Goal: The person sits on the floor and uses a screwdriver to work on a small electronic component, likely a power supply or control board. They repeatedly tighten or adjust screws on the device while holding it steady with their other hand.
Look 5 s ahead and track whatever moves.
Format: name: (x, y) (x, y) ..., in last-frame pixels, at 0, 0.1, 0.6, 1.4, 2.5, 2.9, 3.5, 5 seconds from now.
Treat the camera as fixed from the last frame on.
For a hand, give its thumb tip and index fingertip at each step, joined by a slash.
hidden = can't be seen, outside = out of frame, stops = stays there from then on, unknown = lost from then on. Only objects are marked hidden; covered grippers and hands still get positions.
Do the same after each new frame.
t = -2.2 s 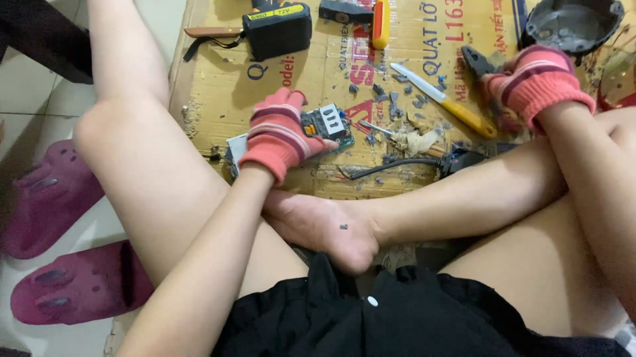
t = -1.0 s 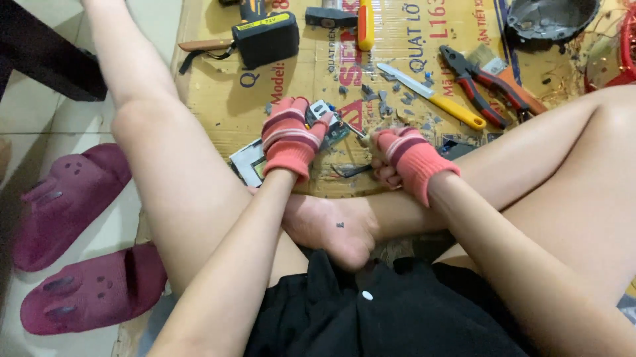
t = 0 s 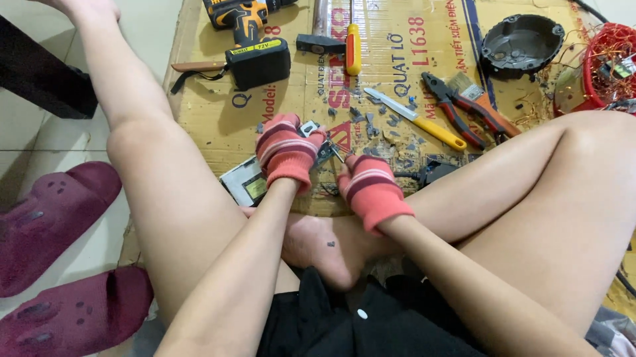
wooden-handled screwdriver: (349, 167) (349, 166) (347, 164) (349, 170) (370, 166) (364, 183) (371, 190) (368, 184)
circuit board in metal casing: (276, 167) (274, 168) (278, 171) (278, 172) (278, 171) (275, 178) (274, 183) (273, 187)
left hand: (316, 133)/(298, 125) (316, 134)/(299, 127) (319, 136)/(299, 131) (313, 132)/(296, 133) (319, 157)/(305, 141) (317, 172)/(309, 152) (318, 178)/(309, 154) (317, 180)/(310, 159)
right hand: (343, 173)/(347, 172) (344, 169)/(346, 169) (336, 166)/(341, 162) (351, 171)/(345, 161) (367, 169)/(364, 163) (359, 180)/(359, 171) (366, 181)/(370, 179) (360, 176)/(364, 177)

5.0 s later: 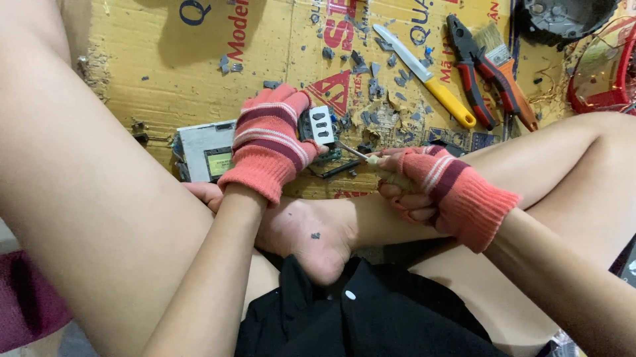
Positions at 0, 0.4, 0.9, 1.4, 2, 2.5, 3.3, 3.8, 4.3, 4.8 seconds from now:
wooden-handled screwdriver: (384, 167) (380, 167) (381, 165) (380, 163) (368, 160) (352, 146) (357, 137) (380, 168) stops
right hand: (381, 161)/(377, 153) (381, 165)/(370, 157) (378, 161)/(370, 156) (381, 159)/(371, 160) (372, 170)/(358, 156) (360, 168)/(346, 149) (364, 159)/(352, 149) (380, 162)/(376, 146) (375, 161)/(369, 145) (378, 164)/(372, 152)

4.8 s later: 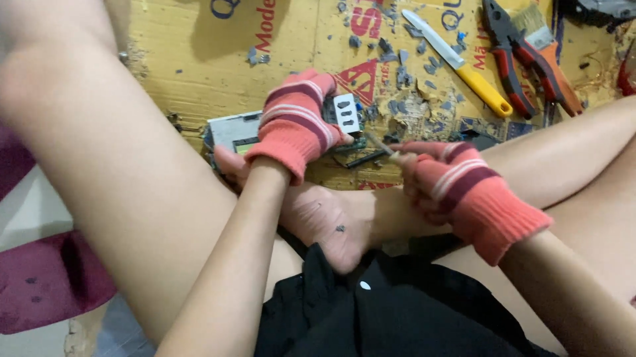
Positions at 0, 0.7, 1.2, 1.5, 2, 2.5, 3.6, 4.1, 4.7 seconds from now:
wooden-handled screwdriver: (403, 161) (399, 161) (388, 167) (376, 167) (377, 166) (360, 152) (417, 140) (415, 141) (403, 143)
left hand: (346, 135)/(337, 103) (345, 136)/(337, 103) (337, 136)/(334, 104) (335, 134)/(333, 102) (335, 137)/(330, 101) (337, 136)/(330, 99) (335, 143)/(335, 103) (336, 148)/(330, 104) (331, 139)/(333, 100)
right hand: (404, 155)/(398, 144) (399, 151)/(395, 139) (392, 166)/(384, 153) (377, 176)/(369, 158) (375, 162)/(366, 150) (360, 185)/(362, 155) (411, 131)/(406, 135) (415, 135)/(398, 139) (397, 135)/(390, 133)

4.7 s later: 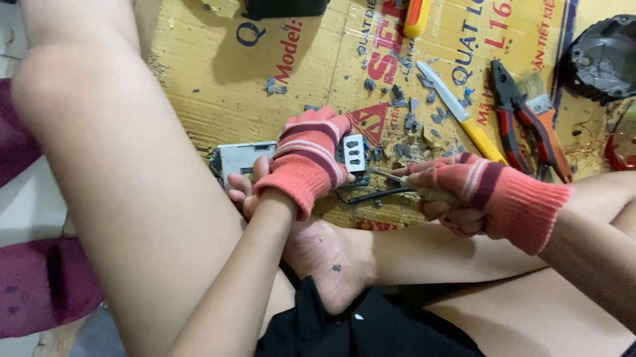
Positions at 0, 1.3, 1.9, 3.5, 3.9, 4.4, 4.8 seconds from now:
wooden-handled screwdriver: (415, 184) (369, 182) hidden (420, 133) (427, 161) (437, 142) (442, 141)
circuit board in metal casing: (291, 164) (298, 165) (311, 164) (318, 157) stops
left hand: (344, 171)/(349, 133) (357, 172)/(354, 129) (380, 172)/(375, 120) (436, 160)/(441, 133) (432, 165)/(435, 162) (431, 165)/(446, 131) (456, 150)/(451, 147)
right hand: (411, 176)/(403, 172) (369, 192)/(368, 185) (350, 201)/(344, 203) (430, 56)/(407, 100) (464, 13)/(452, 28) outside outside

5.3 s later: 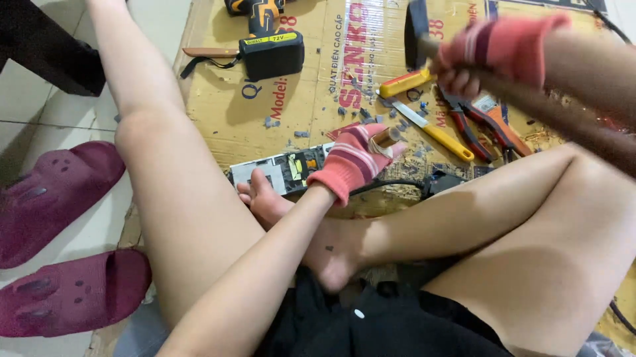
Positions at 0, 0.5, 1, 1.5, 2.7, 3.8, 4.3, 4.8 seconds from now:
wooden-handled screwdriver: (384, 141) (383, 141) (382, 137) (387, 139) (377, 135) (375, 128) (373, 137) (369, 127)
hammer with wooden handle: (507, 94) (485, 214) (516, 290) (553, 244) (555, 227) (549, 205) (490, 243) (517, 270)
left hand: (400, 149)/(385, 131) (404, 151)/(392, 139) (405, 143)/(396, 144) (401, 147)/(401, 144) (393, 142)/(388, 142) (389, 140)/(381, 124) (386, 142)/(387, 138) (379, 136)/(381, 135)
right hand: (437, 66)/(442, 75) (423, 117)/(431, 118) (445, 172)/(450, 141) (540, 112)/outside (553, 118)/(583, 42) (536, 118)/(529, 74) (460, 180)/(439, 141) (440, 176)/(431, 122)

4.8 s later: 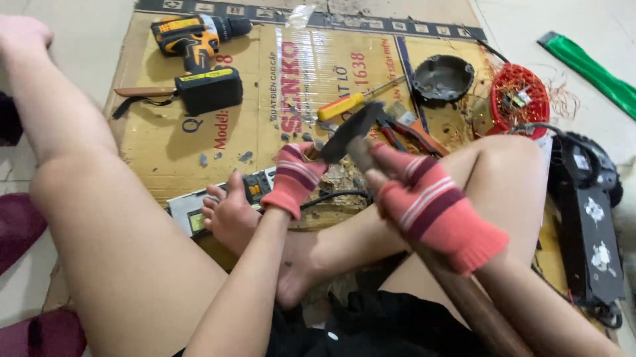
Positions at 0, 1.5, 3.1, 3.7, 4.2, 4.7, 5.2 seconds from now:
wooden-handled screwdriver: (313, 152) (325, 174) hidden hidden hidden hidden (313, 186)
hammer with wooden handle: (422, 243) (434, 151) (426, 143) stops
left hand: (323, 159)/(324, 158) (215, 174)/(212, 171) (283, 190)/(286, 181) (308, 159)/(309, 152) (353, 141)/(358, 138) (337, 145)/(340, 140) (197, 177)/(193, 176)
right hand: (371, 183)/(357, 140) (338, 109)/(335, 116) (299, 178)/(310, 160) (296, 164)/(296, 157) (302, 141)/(292, 135) (300, 165)/(300, 160) (317, 180)/(326, 172)

